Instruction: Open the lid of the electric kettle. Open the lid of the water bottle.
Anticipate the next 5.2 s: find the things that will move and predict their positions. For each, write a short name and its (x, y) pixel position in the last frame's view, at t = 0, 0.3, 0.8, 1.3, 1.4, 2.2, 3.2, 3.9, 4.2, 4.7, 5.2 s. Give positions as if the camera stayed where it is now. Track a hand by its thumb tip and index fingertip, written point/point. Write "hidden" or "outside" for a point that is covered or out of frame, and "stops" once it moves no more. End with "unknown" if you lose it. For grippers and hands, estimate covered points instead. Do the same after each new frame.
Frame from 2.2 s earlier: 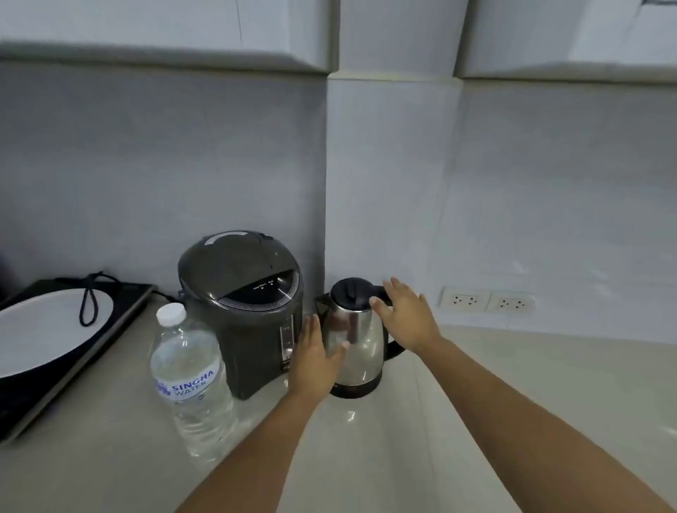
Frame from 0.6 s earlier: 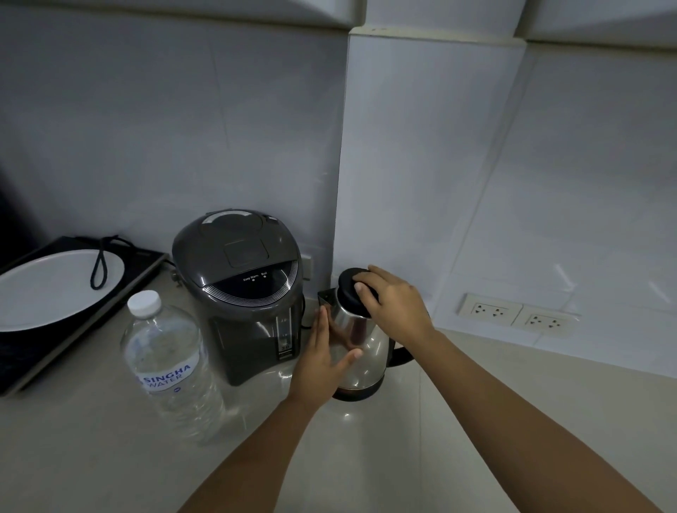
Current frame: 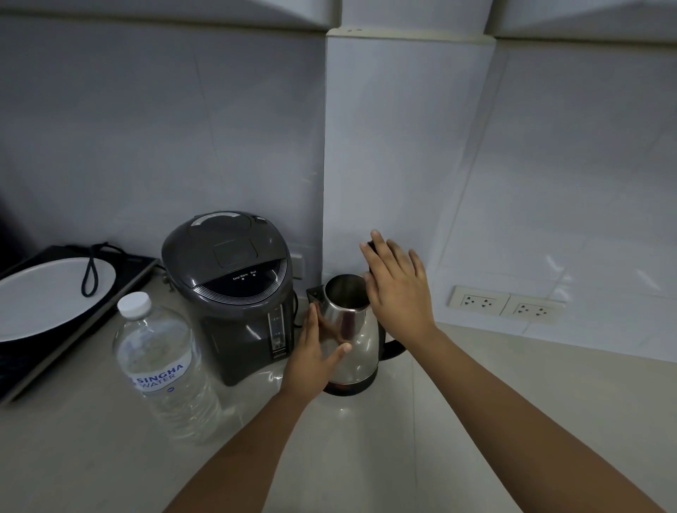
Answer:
steel electric kettle with black lid and handle: (350, 336) (351, 337) (349, 334) (346, 333) (346, 331) (326, 418) (335, 431) stops
clear plastic Singha water bottle: (166, 374) (166, 374) (166, 374) (166, 374) (166, 374) (166, 374) (166, 374) (166, 374) (166, 374) (167, 372) (159, 391)
white bottle cap: (134, 305) (134, 305) (134, 305) (134, 305) (134, 305) (134, 305) (134, 305) (134, 305) (134, 305) (133, 303) (124, 319)
left hand: (352, 342)/(311, 301) (351, 343)/(310, 301) (351, 346)/(308, 303) (353, 347)/(311, 300) (352, 347)/(310, 298) (320, 452)/(285, 373) (332, 461)/(286, 400) (159, 458)/(132, 424) (146, 416)/(110, 377) (176, 405)/(164, 369) (171, 423)/(152, 389)
right hand: (369, 273)/(367, 246) (407, 276)/(420, 249) (404, 319)/(435, 294) (385, 320)/(402, 295) (387, 320)/(404, 295) (374, 416)/(408, 377) (375, 461)/(428, 407) (272, 423)/(277, 393) (189, 346)/(205, 317) (120, 309)/(140, 293) (107, 327)/(127, 315)

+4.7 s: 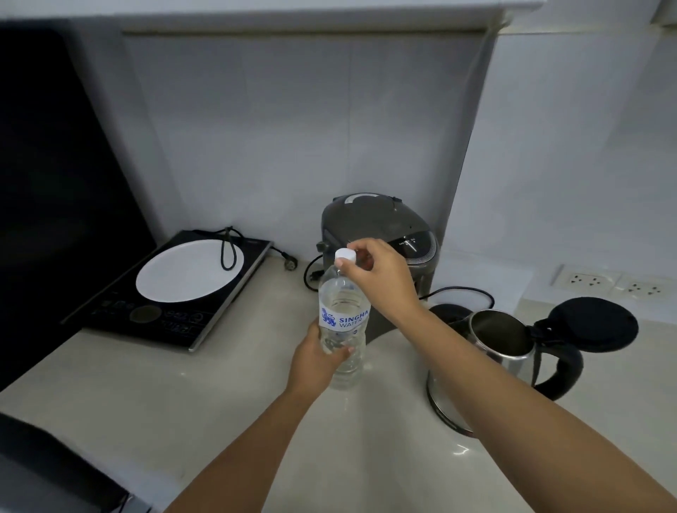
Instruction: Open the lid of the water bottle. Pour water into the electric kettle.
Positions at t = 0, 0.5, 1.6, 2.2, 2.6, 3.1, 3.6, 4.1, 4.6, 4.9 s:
clear plastic Singha water bottle: (344, 320) (345, 334) (345, 334) (344, 334) (343, 328) (343, 330) (344, 333) (347, 327) (340, 319) (348, 327)
white bottle cap: (345, 256) (347, 267) (342, 270) (344, 267) (381, 282) (379, 383) (373, 411) stops
left hand: (352, 348)/(332, 321) (356, 359)/(329, 335) (349, 364)/(326, 333) (348, 365)/(327, 333) (348, 364)/(328, 334) (348, 369)/(327, 338) (349, 369)/(328, 338) (348, 319)/(317, 277) (347, 310)/(328, 274) (354, 317)/(335, 274)
right hand: (339, 259)/(346, 249) (339, 271)/(345, 265) (358, 275)/(324, 262) (352, 271)/(323, 261) (378, 290)/(376, 269) (380, 388)/(376, 373) (378, 421)/(373, 419) (323, 378)/(356, 336) (316, 350)/(353, 324) (322, 354)/(358, 332)

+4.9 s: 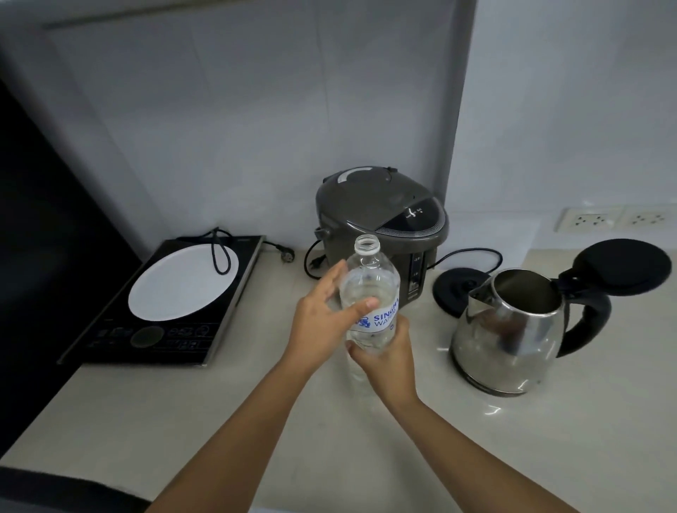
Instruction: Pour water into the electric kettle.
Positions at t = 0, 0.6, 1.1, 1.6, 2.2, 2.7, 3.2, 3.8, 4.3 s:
steel electric kettle with black lid and handle: (511, 333) (511, 333) (511, 333) (517, 338) (524, 343) (529, 347) (528, 347) (533, 349) (534, 350)
clear plastic Singha water bottle: (370, 315) (545, 390) (643, 439) (674, 424) outside outside outside stops
left hand: (376, 304)/(345, 262) (579, 361)/(493, 288) (513, 351)/(445, 312) (533, 347)/(484, 308) (545, 352)/(486, 311) (540, 353)/(495, 317) (543, 354)/(486, 312) stops
right hand: (346, 346)/(378, 316) (504, 419)/(553, 367) (621, 475)/(640, 394) (660, 453)/(668, 367) outside outside outside outside outside

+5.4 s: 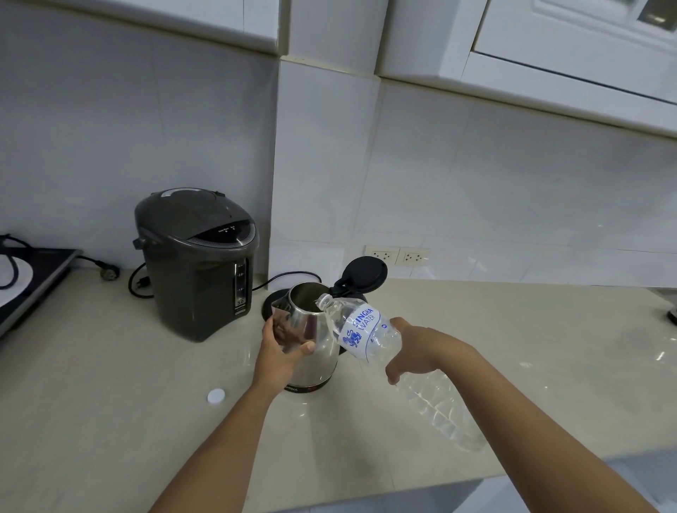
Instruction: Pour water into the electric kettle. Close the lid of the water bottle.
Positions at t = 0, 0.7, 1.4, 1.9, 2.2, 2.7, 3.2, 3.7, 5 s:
clear plastic Singha water bottle: (392, 360) (392, 357) (392, 357) (391, 361) (383, 374) (347, 368) (238, 337) (170, 308) (163, 299)
white bottle cap: (216, 396) (216, 396) (216, 396) (216, 396) (216, 396) (197, 371) (177, 345) (111, 267) (159, 239)
left hand: (315, 345)/(277, 315) (315, 345)/(276, 316) (314, 347)/(277, 319) (313, 347)/(275, 319) (307, 348)/(276, 318) (220, 407)/(226, 379) (183, 349)/(178, 338) (113, 272)/(115, 256) (161, 244)/(178, 232)
right hand: (389, 379)/(391, 324) (390, 377)/(391, 322) (391, 377)/(391, 321) (386, 382)/(391, 324) (375, 398)/(385, 338) (333, 394)/(358, 346) (226, 371)/(255, 317) (153, 338)/(189, 297) (146, 322)/(179, 280)

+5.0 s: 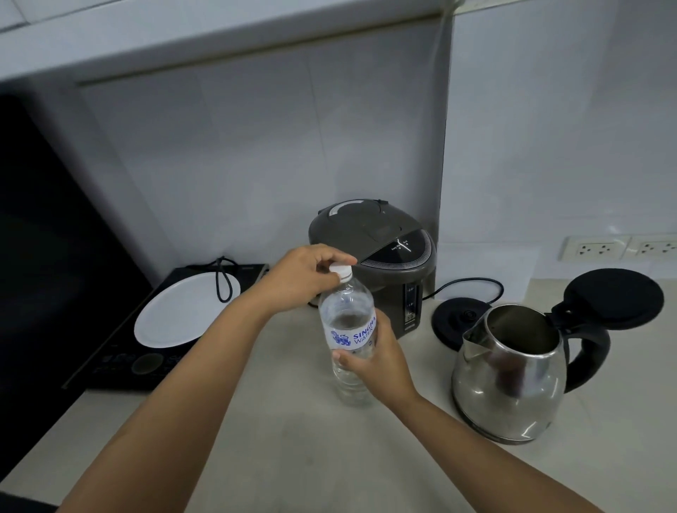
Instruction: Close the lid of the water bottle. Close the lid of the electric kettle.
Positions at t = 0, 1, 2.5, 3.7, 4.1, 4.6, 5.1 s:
left hand: (342, 275)/(357, 260) (342, 281)/(354, 264) (350, 278)/(349, 261) (424, 365)/(398, 328) (545, 398)/(459, 337) (548, 405)/(478, 349) (544, 404)/(480, 348)
right hand: (333, 354)/(358, 308) (332, 358)/(358, 310) (332, 357)/(358, 310) (492, 388)/(498, 340) (622, 372)/(630, 333) (617, 345)/(636, 300) (621, 306)/(597, 279)

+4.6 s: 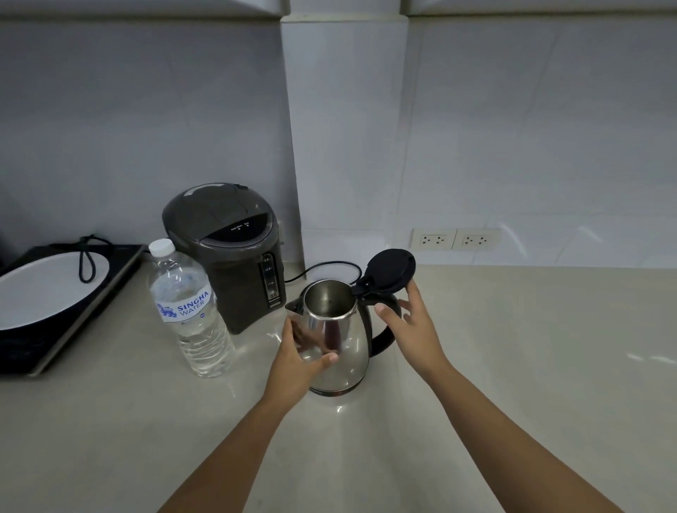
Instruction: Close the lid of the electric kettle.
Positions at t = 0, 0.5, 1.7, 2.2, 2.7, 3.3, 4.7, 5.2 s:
steel electric kettle with black lid and handle: (334, 338) (335, 338) (332, 338) (330, 339) (331, 337) (335, 278) stops
left hand: (341, 357)/(303, 317) (339, 357)/(305, 316) (335, 360)/(310, 324) (334, 361)/(310, 321) (331, 362)/(303, 316) (333, 290)/(304, 257) (338, 279)/(306, 250) (336, 282)/(307, 251)
right hand: (380, 307)/(394, 272) (383, 276)/(375, 257) (328, 293)/(322, 288) (313, 313)/(319, 276) (353, 320)/(389, 283) (356, 252)/(382, 223) (348, 249)/(372, 231) (381, 233)/(376, 240)

